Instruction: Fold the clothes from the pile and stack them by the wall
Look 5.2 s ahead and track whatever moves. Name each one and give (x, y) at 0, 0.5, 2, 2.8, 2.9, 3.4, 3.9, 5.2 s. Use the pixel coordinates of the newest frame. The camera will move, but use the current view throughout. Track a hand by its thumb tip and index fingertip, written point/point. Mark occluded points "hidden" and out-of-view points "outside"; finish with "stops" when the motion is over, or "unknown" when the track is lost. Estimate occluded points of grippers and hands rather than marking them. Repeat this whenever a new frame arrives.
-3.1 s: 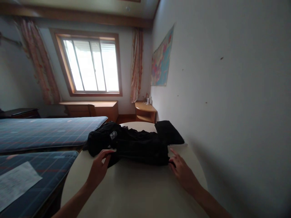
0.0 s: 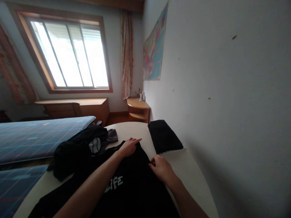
black T-shirt with white and yellow print: (125, 195) (125, 195) (110, 200) (122, 189) (121, 194) (115, 207) (117, 205) (135, 195)
left hand: (135, 147)/(141, 140) (138, 140)/(137, 143) (128, 144)/(126, 141) (136, 149)/(131, 146) (136, 159)/(131, 152) (128, 159)/(129, 156) (125, 161)/(129, 159) (114, 161)/(111, 152)
right hand: (151, 164)/(151, 164) (149, 165)/(151, 162) (135, 200)/(128, 186) outside/(157, 216) outside outside outside (157, 164)/(156, 163)

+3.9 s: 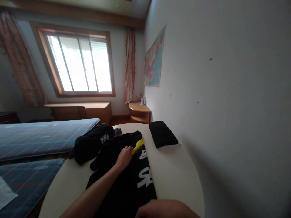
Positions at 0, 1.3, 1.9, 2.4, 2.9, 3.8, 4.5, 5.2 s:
black T-shirt with white and yellow print: (126, 180) (139, 177) (132, 171) (129, 169) (130, 168) (132, 170) (132, 168) (133, 167)
left hand: (131, 152)/(133, 151) (122, 152)/(119, 145) (102, 150)/(105, 149) (99, 148)/(96, 146) (109, 149)/(106, 142) (114, 161)/(120, 149) (114, 157)/(116, 160) (113, 159)/(114, 158)
right hand: outside (157, 155)/(156, 154) (127, 137)/(129, 138) (122, 136)/(122, 134) (114, 142)/(110, 142) (124, 141)/(122, 138) unknown

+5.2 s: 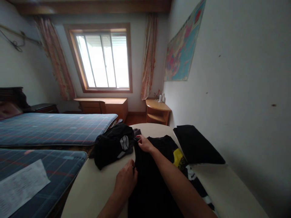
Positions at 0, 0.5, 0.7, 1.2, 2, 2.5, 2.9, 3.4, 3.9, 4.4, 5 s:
black T-shirt with white and yellow print: (157, 185) (160, 186) (162, 187) (181, 192) (169, 180) (162, 168) (164, 172) (172, 187) (172, 193) (173, 195) (172, 191)
left hand: (133, 169)/(135, 168) (141, 171)/(142, 169) (142, 174)/(144, 172) (172, 182)/(175, 175) (165, 173)/(162, 158) (149, 195)/(148, 186) (147, 210)/(152, 185) outside/(164, 217) outside outside outside
right hand: (139, 143)/(136, 138) (136, 147)/(140, 137) (138, 151)/(141, 140) (162, 145)/(161, 136) (157, 146)/(157, 140) (155, 137)/(156, 134) (166, 178)/(166, 168) outside outside outside outside

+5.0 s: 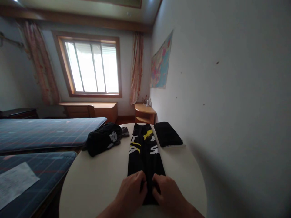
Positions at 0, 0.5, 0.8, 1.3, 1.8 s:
left hand: (142, 186)/(145, 186) (141, 203)/(146, 194) (141, 197)/(146, 191) (134, 183)/(137, 182) (134, 207)/(140, 198)
right hand: (155, 187)/(154, 187) (140, 152)/(143, 155) (143, 148)/(144, 149) (149, 194)/(146, 184) (157, 204)/(152, 189)

